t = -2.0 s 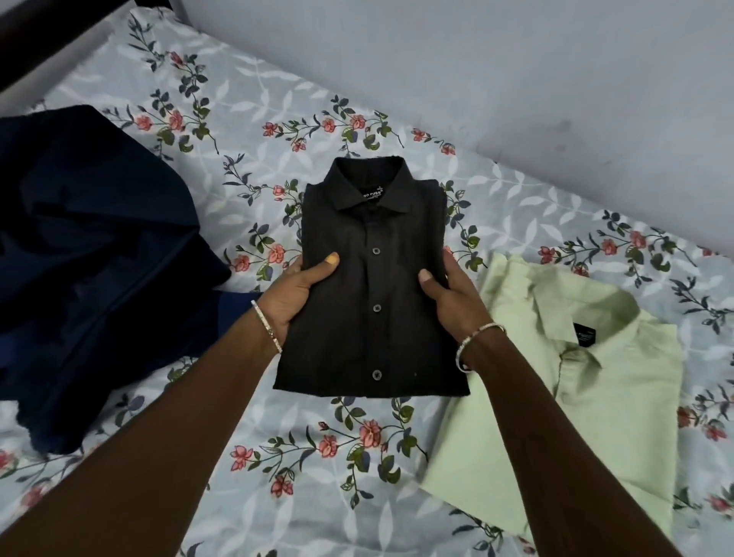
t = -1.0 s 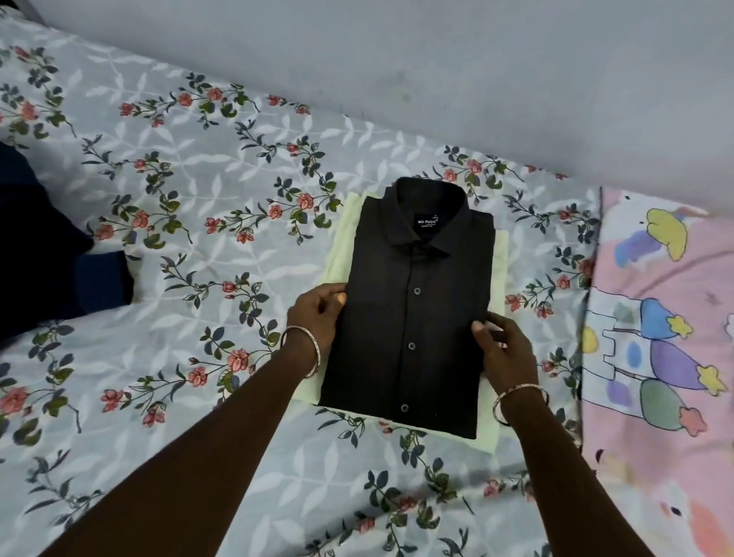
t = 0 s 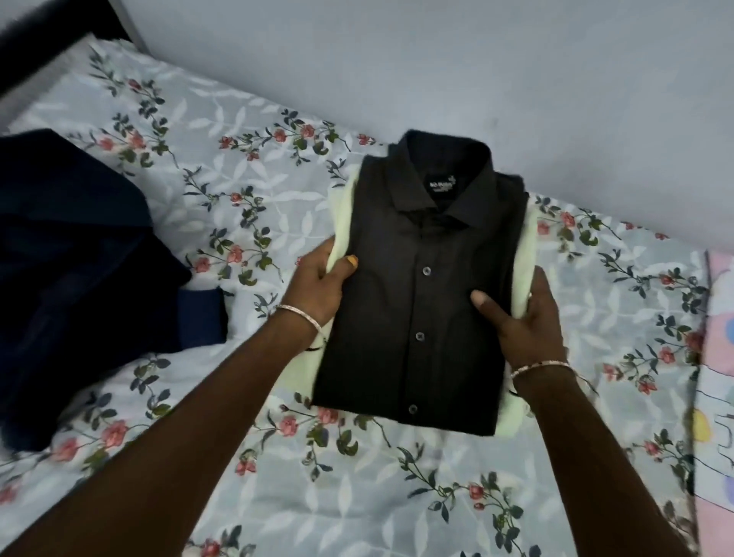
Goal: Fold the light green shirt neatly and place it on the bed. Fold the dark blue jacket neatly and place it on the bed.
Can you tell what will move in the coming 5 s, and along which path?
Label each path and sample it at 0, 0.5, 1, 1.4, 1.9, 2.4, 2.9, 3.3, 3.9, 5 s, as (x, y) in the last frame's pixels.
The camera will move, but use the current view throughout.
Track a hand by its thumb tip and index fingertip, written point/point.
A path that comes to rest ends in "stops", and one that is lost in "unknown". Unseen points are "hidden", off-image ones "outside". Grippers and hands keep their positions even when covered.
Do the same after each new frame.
folded black button-up shirt: (422, 293) (253, 258) hidden hidden hidden hidden hidden hidden hidden hidden
folded light green shirt: (413, 308) (182, 268) hidden hidden hidden hidden hidden hidden hidden hidden
dark blue jacket: (78, 276) (78, 276) outside outside hidden hidden hidden hidden hidden hidden
left hand: (356, 255)/(356, 242) (160, 262)/(165, 236) (78, 309)/(81, 300) (74, 453)/(99, 466) unknown
right hand: (472, 287)/(516, 262) (380, 274)/(412, 263) (338, 334)/(361, 298) (9, 351)/(37, 357) unknown

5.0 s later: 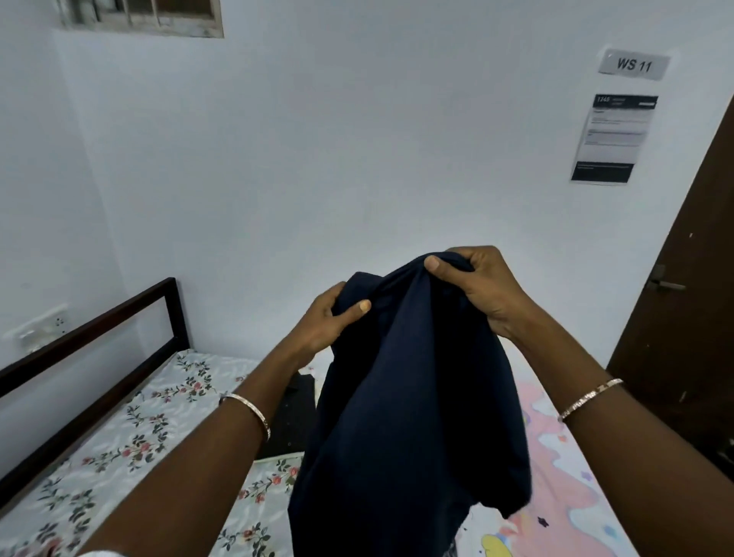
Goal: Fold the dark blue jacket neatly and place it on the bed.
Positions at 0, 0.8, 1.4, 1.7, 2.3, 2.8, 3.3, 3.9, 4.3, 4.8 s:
dark blue jacket: (411, 413) (552, 428) (578, 407) (536, 402) (456, 415) (444, 446) (444, 446) (458, 454) (472, 464) (467, 471)
left hand: (370, 305)/(369, 292) (399, 344)/(404, 351) (426, 315)/(423, 324) (423, 305)/(421, 312) (392, 347)/(394, 343) (383, 435)/(379, 431) (393, 525)/(383, 529) outside outside outside
right hand: (428, 261)/(430, 274) (658, 264)/(647, 267) (688, 339)/(670, 346) (644, 326)/(630, 333) (490, 352)/(494, 351) (466, 465)/(464, 470) (479, 541)/(477, 538) (530, 546)/outside (556, 554)/outside outside

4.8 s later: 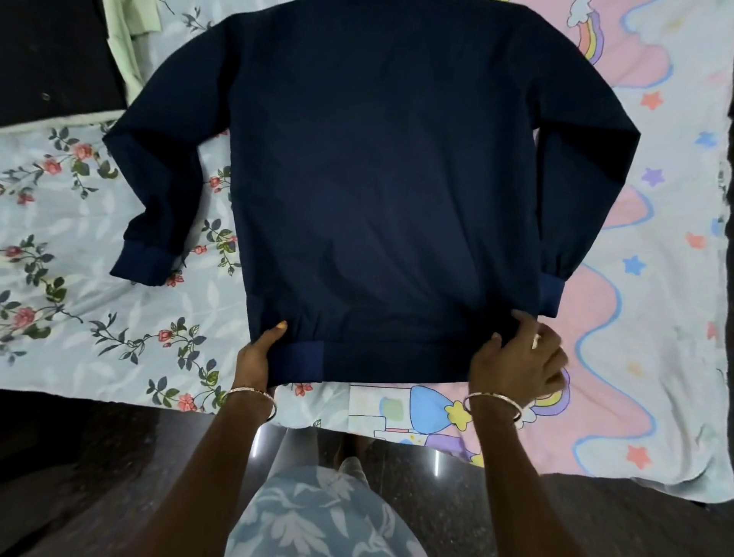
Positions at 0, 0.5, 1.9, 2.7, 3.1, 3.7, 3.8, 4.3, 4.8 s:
dark blue jacket: (388, 189) (381, 195) (384, 163) (415, 204) (400, 198) (394, 192) (393, 192) (402, 195) (426, 176)
left hand: (290, 326)/(287, 327) (308, 330)/(308, 316) outside/(166, 15) (368, 95)/(358, 81) (295, 231)/(296, 211) (327, 359)/(370, 310) (321, 362)/(365, 313) (308, 189)/(315, 157) (309, 61)/(283, 40)
right hand: (497, 339)/(517, 320) (278, 387)/(291, 304) (328, 309)/(322, 296) (401, 351)/(403, 343) (395, 372)/(388, 372) (366, 351)/(369, 361) (368, 352)/(369, 363) (381, 283)/(381, 274) (366, 142)/(366, 138)

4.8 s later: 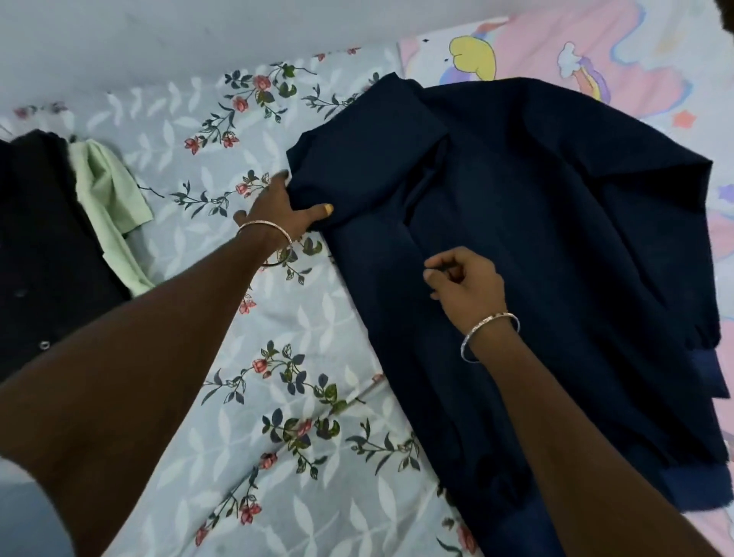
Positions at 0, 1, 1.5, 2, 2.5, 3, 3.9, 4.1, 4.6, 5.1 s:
dark blue jacket: (510, 287) (495, 271) (506, 269) (510, 272) (542, 295) (535, 321) (542, 335) (542, 335) (532, 321) (516, 332)
left hand: (329, 203)/(287, 187) (303, 171)/(319, 136) (312, 123)/(303, 119) (415, 235)/(402, 217) (398, 254)/(403, 263) (399, 313)/(394, 309) (481, 414)/(463, 367) (485, 432)/(471, 383) (569, 426)/(542, 375) (546, 428)/(527, 382)

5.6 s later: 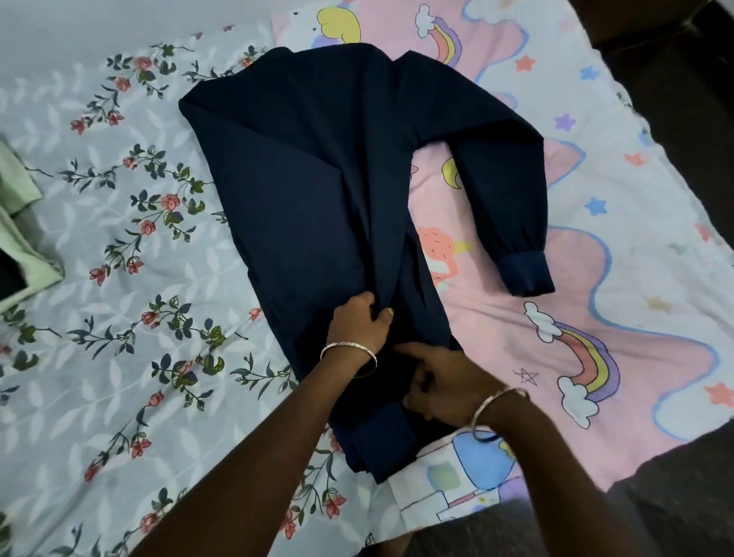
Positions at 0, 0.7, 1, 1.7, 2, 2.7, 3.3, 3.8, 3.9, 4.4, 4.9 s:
dark blue jacket: (338, 253) (346, 234) (337, 200) (321, 209) (319, 211) (327, 216) (328, 235) (326, 249) (325, 250) (334, 255) (346, 259)
left hand: (391, 308)/(374, 320) (313, 144)/(312, 126) (333, 143)/(332, 116) (265, 91)/(268, 92) (239, 78)/(242, 74) (274, 202)/(266, 159) (232, 165)/(281, 167) (333, 248)/(359, 258) (339, 256)/(368, 266) (346, 271)/(349, 265) (274, 184)/(277, 178)
right hand: (409, 396)/(391, 348) (418, 115)/(413, 134) (385, 68)/(375, 72) (244, 186)/(261, 171) (249, 133)/(272, 164) (395, 200)/(391, 169) (355, 319)/(341, 228) (411, 317)/(422, 319) (411, 320)/(428, 341) (423, 328)/(459, 331) (364, 151)/(370, 166)

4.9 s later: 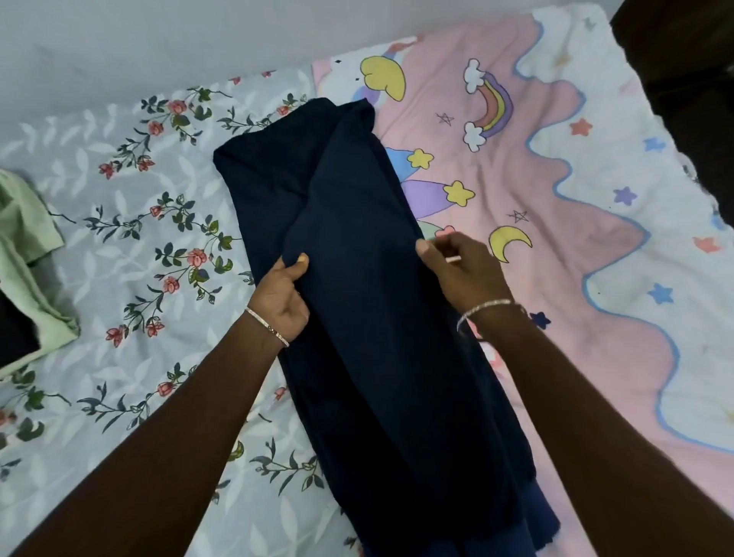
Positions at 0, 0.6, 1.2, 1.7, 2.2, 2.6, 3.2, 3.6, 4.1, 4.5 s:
dark blue jacket: (378, 327) (360, 285) (357, 276) (358, 266) (353, 263) (355, 267) (346, 260) stops
left hand: (311, 255)/(313, 243) (315, 265)/(312, 248) (224, 176)/(222, 186) (247, 151)/(252, 163) (260, 143)/(245, 140) (203, 115)/(206, 118) (214, 167)/(237, 147) (218, 170)/(243, 156) (194, 134)/(206, 117) (284, 203)/(275, 189)
right hand: (416, 233)/(419, 245) (333, 112)/(358, 136) (325, 108)/(343, 124) (345, 126)/(343, 130) (341, 128)/(343, 132) (345, 133)/(344, 136) (275, 155)/(286, 145) (254, 180)/(273, 173) (274, 175)/(291, 159) (288, 141)/(304, 138)

